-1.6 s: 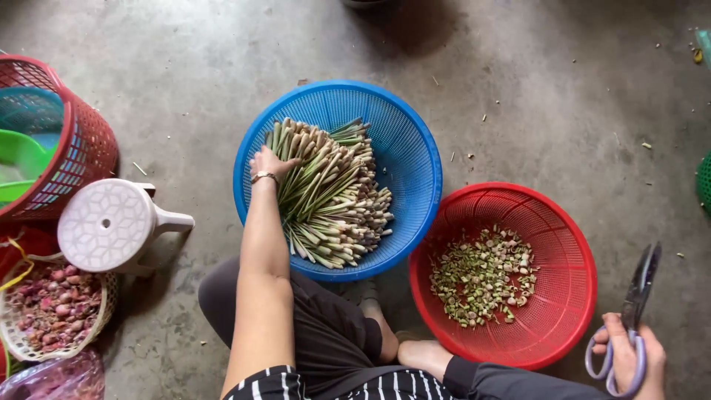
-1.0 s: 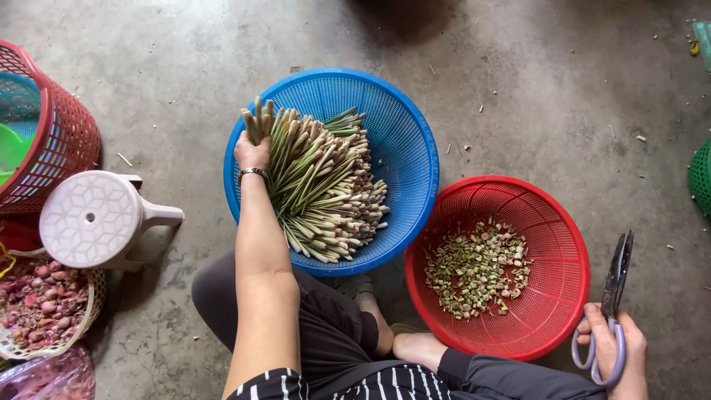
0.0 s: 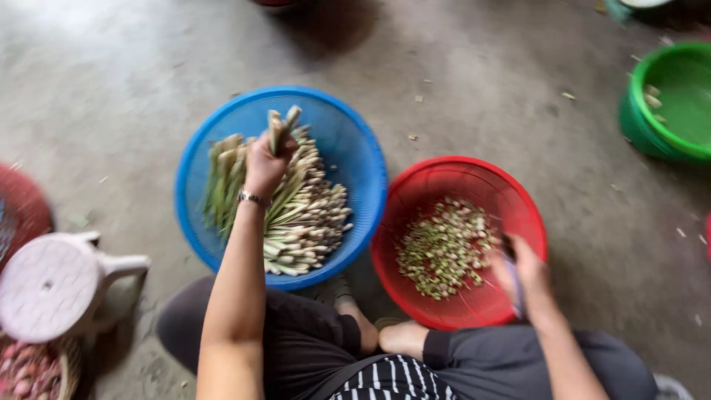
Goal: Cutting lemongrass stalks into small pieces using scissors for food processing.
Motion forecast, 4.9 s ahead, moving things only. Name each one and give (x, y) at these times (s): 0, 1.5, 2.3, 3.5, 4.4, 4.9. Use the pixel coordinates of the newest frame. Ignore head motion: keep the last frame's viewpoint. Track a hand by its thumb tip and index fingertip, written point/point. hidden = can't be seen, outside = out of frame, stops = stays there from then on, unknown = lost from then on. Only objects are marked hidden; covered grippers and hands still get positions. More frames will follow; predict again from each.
scissors with lavender handles: (511, 270) (460, 262) (455, 261) (433, 257) (423, 265) (429, 262)
small bunch of lemongrass stalks: (278, 136) (303, 165) (225, 175) (388, 213) (401, 228) (400, 235)
left hand: (292, 146)/(283, 143) (317, 168)/(308, 164) (232, 171)/(219, 175) (393, 230)/(397, 225) (410, 246)/(407, 237) (414, 250)/(412, 244)
right hand: (491, 250)/(503, 239) (444, 272)/(454, 250) (441, 262)/(449, 249) (426, 252)/(426, 253) (418, 265)/(418, 274) (422, 255)/(419, 261)

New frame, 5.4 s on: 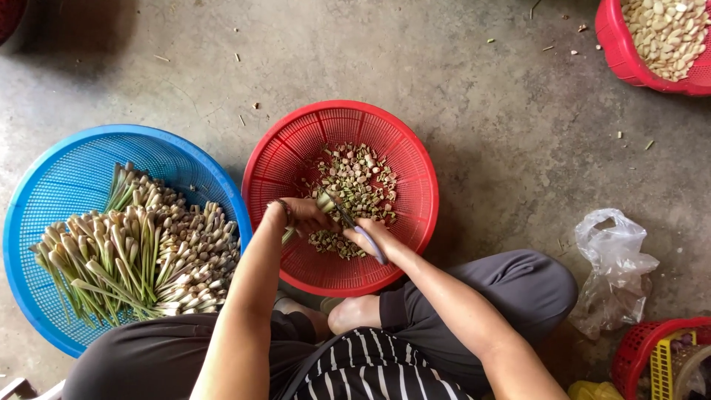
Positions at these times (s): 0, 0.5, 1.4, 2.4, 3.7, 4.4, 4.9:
scissors with lavender handles: (353, 226) (362, 197) (346, 218) stops
small bunch of lemongrass stalks: (308, 218) (337, 221) (288, 206) (289, 200) (294, 200) (297, 207) (309, 213)
left hand: (328, 227)/(316, 219) (352, 232)/(342, 220) (288, 214)/(285, 213) (287, 205)/(284, 206) (299, 203)/(296, 203) (300, 212)/(299, 215) (314, 215)/(315, 219)
right hand: (345, 231)/(352, 235) (338, 205)/(351, 212) (335, 218)/(343, 221) (336, 221)/(344, 229) (332, 222)/(341, 230) (341, 225)/(351, 232) (334, 222)/(343, 231)

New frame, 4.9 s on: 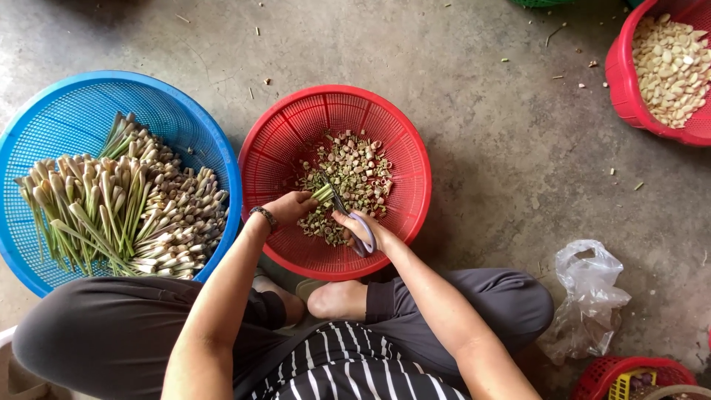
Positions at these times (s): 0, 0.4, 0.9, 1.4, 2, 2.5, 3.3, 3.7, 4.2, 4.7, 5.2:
scissors with lavender handles: (345, 212) (348, 215) (345, 215) (358, 202) (362, 194) (344, 208) (346, 213) (348, 215) (345, 215) (350, 215) (344, 215)
small bunch of lemongrass stalks: (311, 199) (298, 192) (315, 199) (329, 215) (331, 213) (299, 181) (305, 186) (315, 199) (320, 199) (310, 196) (318, 199)
left hand: (316, 202)/(316, 206) (305, 195)/(301, 195) (321, 201)/(321, 207) (336, 214)/(332, 218) (331, 216)/(324, 219) (297, 189)/(296, 189) (308, 191)/(302, 187) (318, 202)/(314, 198) (325, 201)/(320, 197) (316, 198)/(310, 195) (325, 200)/(322, 198)
right hand: (335, 212)/(341, 223) (340, 217)/(348, 228) (336, 217)/(344, 228) (341, 207)/(346, 216) (346, 195)/(353, 205) (328, 209)/(336, 214) (336, 210)/(341, 224) (339, 217)/(346, 227) (333, 213)/(340, 227) (342, 217)/(349, 228) (332, 216)/(341, 229)

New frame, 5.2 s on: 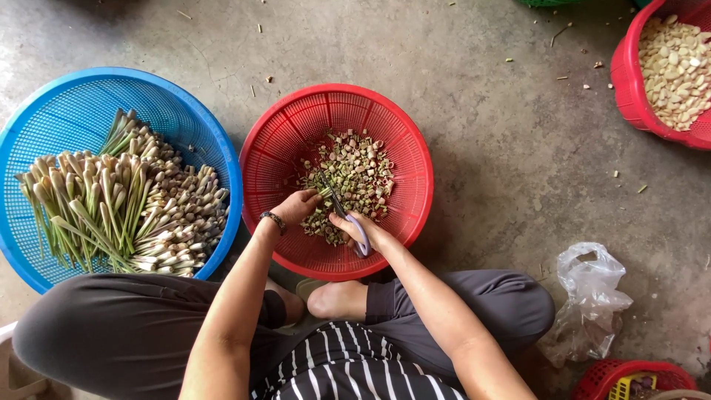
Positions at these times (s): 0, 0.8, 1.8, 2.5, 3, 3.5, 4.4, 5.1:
small bunch of lemongrass stalks: (317, 197) (318, 197) (314, 188) (310, 191) (311, 194) (308, 187) (313, 187) (304, 178)
left hand: (324, 198)/(321, 195) (326, 197)/(325, 195) (318, 194)/(317, 192) (313, 196)/(309, 191) (320, 196)/(316, 191) (317, 190)/(313, 185) (322, 192)/(321, 189) (312, 189)/(311, 187)
right hand: (331, 213)/(340, 226) (329, 217)/(341, 226) (338, 198)/(345, 207) (336, 217)/(344, 228) (331, 213)/(340, 223) (329, 213)/(340, 225) (335, 214)/(339, 218) (329, 209)/(341, 217)

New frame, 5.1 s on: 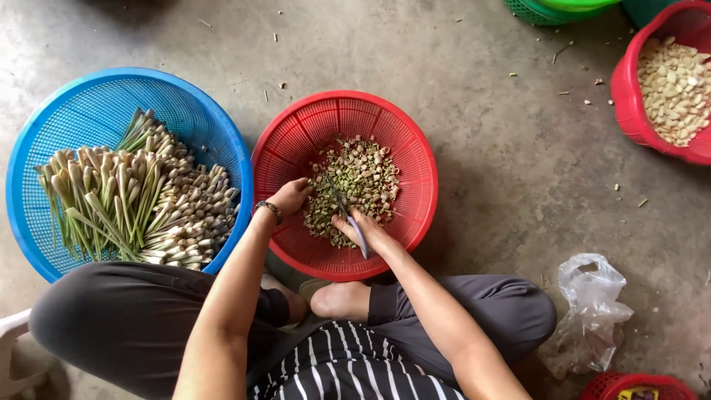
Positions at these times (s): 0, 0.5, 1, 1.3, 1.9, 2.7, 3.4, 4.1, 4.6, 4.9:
scissors with lavender handles: (347, 213) (345, 219) (345, 224) (347, 223) (345, 225) (401, 201) (480, 214) (478, 229) (473, 247) (418, 254)
small bunch of lemongrass stalks: (309, 184) (316, 195) (313, 196) (319, 199) (318, 199) hidden hidden hidden hidden hidden
small bunch of lemongrass stalks: hidden hidden hidden hidden hidden hidden (110, 195) (118, 180) (94, 206) (151, 198)
left hand: (317, 195)/(316, 193) (321, 203)/(322, 204) (320, 200)/(319, 201) (322, 200)/(320, 203) (322, 200)/(320, 201) (109, 187)/(104, 196) (115, 193)/(102, 193) (131, 177)/(124, 176) (90, 191)/(89, 190) (168, 196)/(167, 180)
right hand: (334, 215)/(345, 224) (338, 225)/(346, 224) (334, 231)/(347, 228) (337, 228)/(348, 223) (332, 231)/(348, 226) (388, 202)/(391, 207) (466, 214)/(463, 215) (463, 234)/(459, 230) (457, 254)/(453, 243) (406, 266)/(401, 244)

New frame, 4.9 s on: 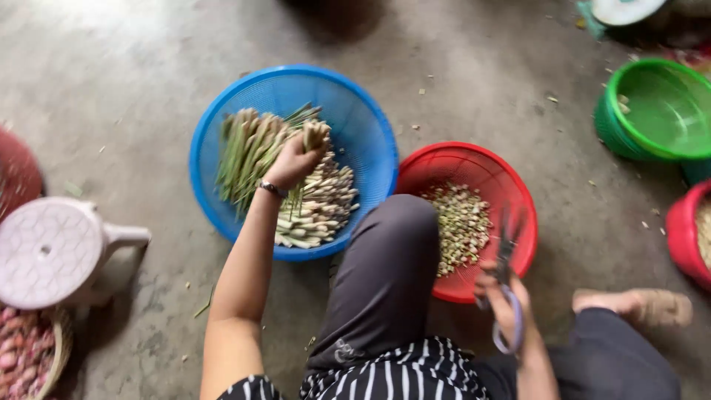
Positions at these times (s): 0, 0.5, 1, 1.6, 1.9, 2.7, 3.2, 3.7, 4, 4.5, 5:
scissors with lavender handles: (503, 280) (452, 259) (437, 244) (428, 240) (410, 255) (429, 253) (431, 242) (415, 250) (417, 254) (454, 252) (446, 246)
small bunch of lemongrass stalks: (308, 150) (408, 175) (399, 199) (391, 199) (390, 201) (399, 197) (394, 201) (393, 198) (390, 208) (400, 235) (403, 213)
left hand: (322, 154)/(327, 142) (432, 179)/(432, 178) (416, 209)/(425, 202) (406, 207)/(417, 203) (406, 211)/(407, 212) (416, 206)/(417, 204) (416, 213)/(416, 212) (413, 212)/(411, 213) (408, 223)/(407, 224) (421, 252)/(422, 241) (403, 224)/(396, 220)
right hand: (490, 286)/(487, 268) (450, 260)/(435, 257) (439, 240)/(420, 245) (426, 237)/(412, 248) (406, 251)/(399, 262) (428, 244)/(414, 258) (432, 235)/(411, 248) (412, 247)/(402, 258) (417, 244)/(406, 256) (443, 237)/(436, 242) (447, 236)/(427, 248)

